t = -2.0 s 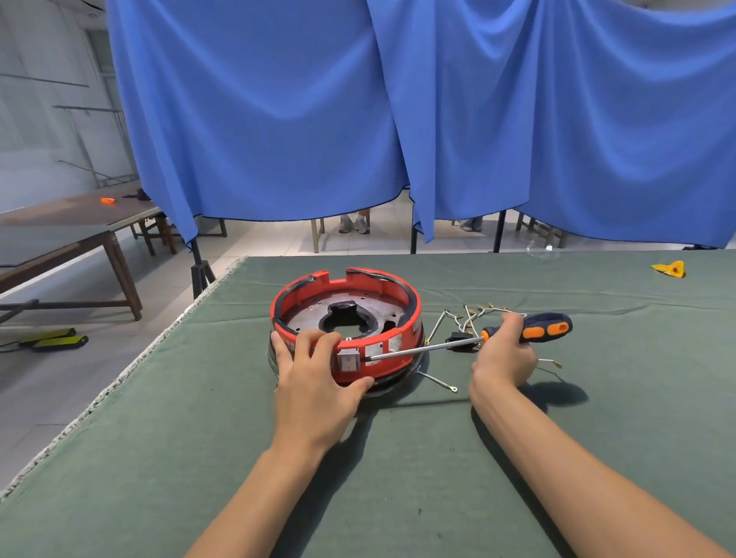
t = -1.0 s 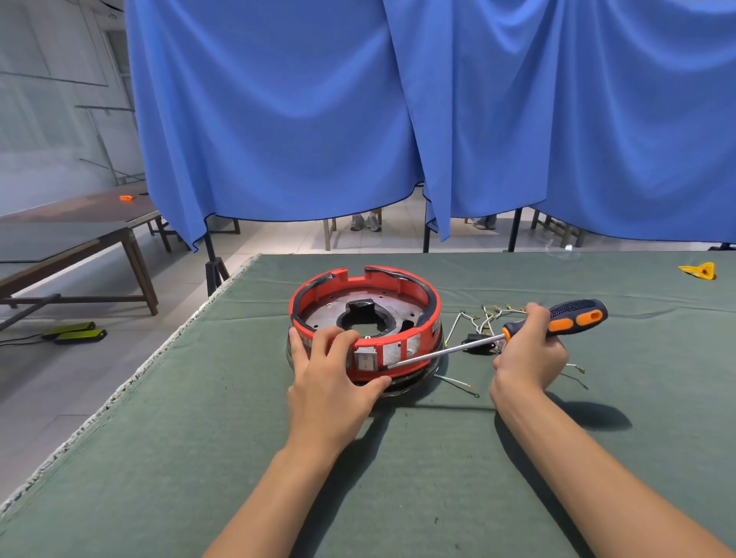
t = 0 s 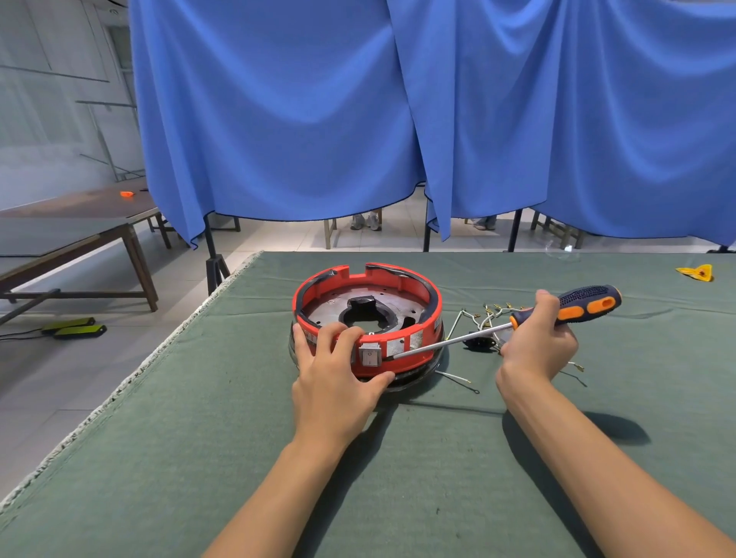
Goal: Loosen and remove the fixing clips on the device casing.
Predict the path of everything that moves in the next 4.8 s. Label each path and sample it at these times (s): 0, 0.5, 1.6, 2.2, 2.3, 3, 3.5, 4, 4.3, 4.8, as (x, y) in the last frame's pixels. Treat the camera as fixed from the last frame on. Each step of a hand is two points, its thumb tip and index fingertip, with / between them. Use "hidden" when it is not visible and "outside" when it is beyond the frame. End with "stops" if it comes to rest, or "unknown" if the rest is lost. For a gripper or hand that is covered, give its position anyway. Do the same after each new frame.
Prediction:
black and orange screwdriver: (520, 321) (518, 323) (471, 305) (527, 329) (527, 330) (500, 336) (478, 342) (470, 353) (535, 350) (545, 294)
small gray square clip: (369, 356) (369, 356) (369, 356) (369, 356) (369, 356) (369, 358) (403, 345) (406, 343) (494, 346) (499, 351)
left hand: (392, 372)/(364, 332) (392, 371)/(362, 331) (390, 369)/(364, 328) (387, 361)/(368, 317) (383, 360)/(367, 319) (370, 368)/(371, 336) (405, 350)/(399, 328) (387, 337)/(393, 333) (343, 364)/(346, 329) (358, 361)/(351, 326)
right hand: (540, 293)/(519, 312) (541, 295)/(520, 312) (482, 279)/(472, 297) (541, 304)/(529, 321) (542, 303)/(528, 319) (507, 298)/(500, 327) (429, 321)/(433, 320) (414, 340)/(423, 341) (502, 346)/(506, 353) (529, 252)/(514, 277)

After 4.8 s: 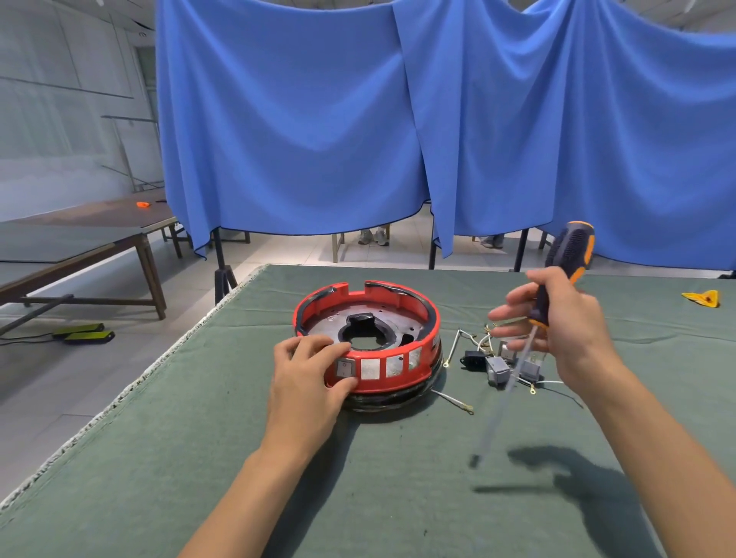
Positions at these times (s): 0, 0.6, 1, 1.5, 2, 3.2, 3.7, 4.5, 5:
black and orange screwdriver: (538, 316) (470, 283) (440, 274) (429, 273) (408, 263) (420, 241) (408, 261) (402, 271) (390, 225)
left hand: (353, 376)/(348, 342) (379, 379)/(363, 343) (375, 372)/(364, 339) (374, 372)/(363, 340) (382, 382)/(364, 343) (379, 382)/(352, 338) (376, 382)/(354, 342) (378, 384)/(351, 347) (379, 386)/(350, 346)
right hand: (523, 274)/(508, 298) (477, 241)/(464, 279) (440, 229)/(434, 269) (427, 229)/(427, 267) (398, 222)/(426, 266) (415, 198)/(433, 237) (402, 219)/(427, 265) (390, 226)/(421, 273) (377, 192)/(402, 216)

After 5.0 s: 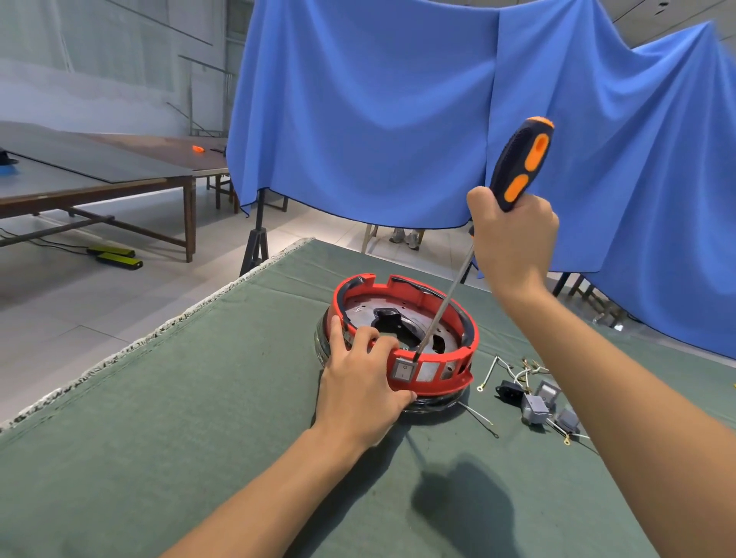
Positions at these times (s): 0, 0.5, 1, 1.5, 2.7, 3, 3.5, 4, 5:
black and orange screwdriver: (483, 234) (507, 243) (509, 261) (441, 221) (586, 375) (592, 398) (580, 406) (583, 414) (544, 369)
right hand: (480, 196)/(499, 228) (510, 211)/(516, 238) (519, 224)/(513, 259) (431, 188)/(448, 213) (612, 351)/(585, 367) (617, 378)/(594, 391) (605, 389)/(581, 402) (606, 398)/(583, 411) (563, 353)/(543, 364)

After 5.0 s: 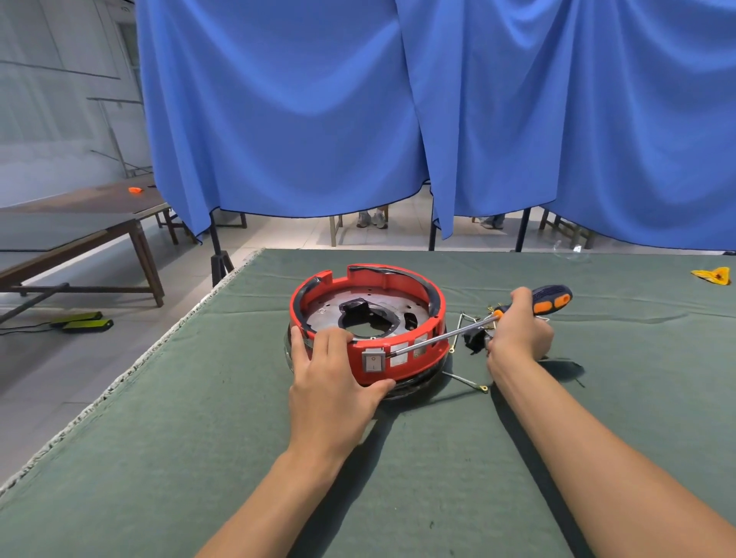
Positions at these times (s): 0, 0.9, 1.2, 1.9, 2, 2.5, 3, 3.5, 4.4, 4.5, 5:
black and orange screwdriver: (501, 313) (525, 347) (505, 322) (527, 331) (531, 338) (506, 314) (512, 307) (537, 338) (487, 326) (489, 328) (517, 348)
right hand: (514, 293)/(499, 309) (548, 326)/(524, 340) (522, 301)/(505, 316) (547, 309)/(526, 320) (550, 315)/(526, 325) (523, 289)/(504, 304) (525, 281)/(506, 299) (561, 311)/(531, 330) (501, 302)/(492, 319) (501, 304)/(492, 321) (530, 319)/(528, 347)

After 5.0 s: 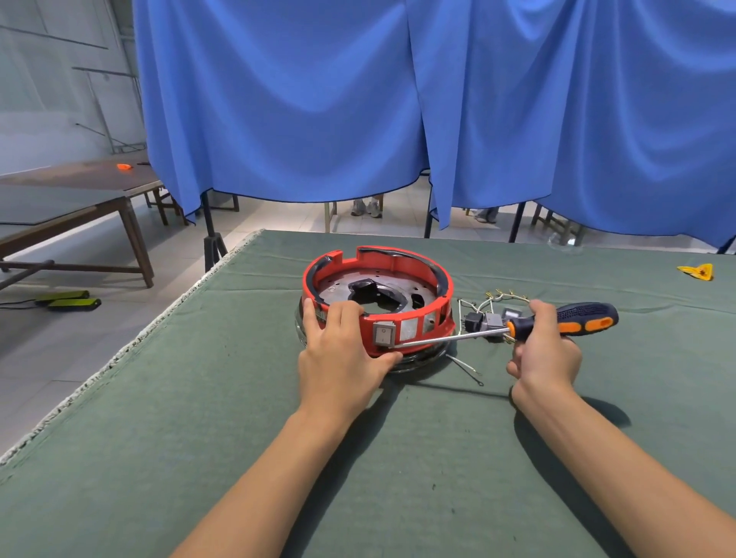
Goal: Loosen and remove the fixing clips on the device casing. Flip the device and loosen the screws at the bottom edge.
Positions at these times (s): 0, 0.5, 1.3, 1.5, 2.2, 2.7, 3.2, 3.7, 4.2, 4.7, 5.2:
black and orange screwdriver: (516, 329) (522, 251) (459, 209) (445, 201) (344, 195) (389, 197) (550, 235) (535, 300) (474, 333) (551, 311) (560, 308)
small gray square clip: (384, 334) (384, 334) (384, 334) (384, 334) (384, 334) (384, 334) (384, 334) (405, 348) (424, 327) (507, 317) (510, 323)
left hand: (399, 355)/(360, 316) (396, 352)/(360, 314) (393, 353)/(362, 317) (394, 354)/(361, 317) (394, 355)/(362, 314) (392, 351)/(361, 311) (397, 362)/(384, 321) (405, 351)/(402, 329) (425, 346)/(410, 309) (393, 363)/(381, 313) (391, 359)/(378, 313)
right hand: (530, 302)/(527, 328) (544, 203)/(509, 241) (458, 163)/(452, 208) (440, 156)/(446, 201) (326, 176)/(344, 184) (377, 165)/(394, 194) (571, 189)/(548, 226) (548, 273)/(531, 290) (419, 338)/(441, 322) (510, 348)/(517, 318) (524, 330)/(536, 309)

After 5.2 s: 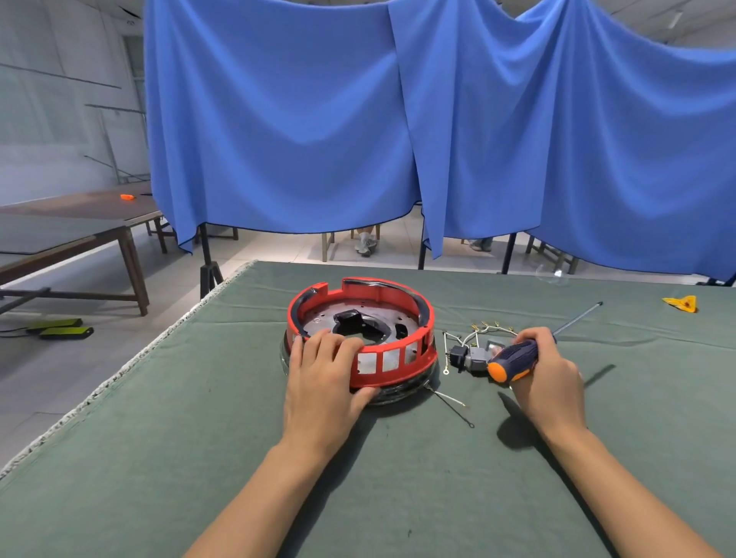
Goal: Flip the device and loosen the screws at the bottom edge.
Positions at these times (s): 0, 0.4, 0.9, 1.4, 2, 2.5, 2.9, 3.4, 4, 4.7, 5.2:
round red and metal device casing: (360, 338) (326, 276) (353, 296) (369, 315) (362, 320) (369, 321) (363, 325) (370, 324) (373, 325) (372, 324) (378, 344)
black and orange screwdriver: (541, 342) (523, 328) (516, 313) (529, 314) (460, 268) (453, 257) (399, 285) (407, 300) (417, 294) (407, 295) (335, 242)
left hand: (373, 395)/(360, 348) (306, 310)/(292, 300) (272, 329)/(311, 328) (282, 343)/(318, 345) (266, 332)/(307, 338) (281, 332)/(320, 341) (284, 333)/(321, 345) (285, 334)/(326, 344) (286, 336)/(324, 342) (286, 335)/(322, 341) (287, 339)/(324, 376)
right hand: (506, 364)/(517, 343) (483, 348)/(494, 325) (503, 302)/(480, 318) (503, 344)/(487, 322) (441, 307)/(443, 263) (424, 230)/(434, 244) (396, 259)/(393, 279) (411, 268)/(413, 288) (422, 260)/(415, 281) (410, 262)/(416, 280) (324, 207)/(335, 225)

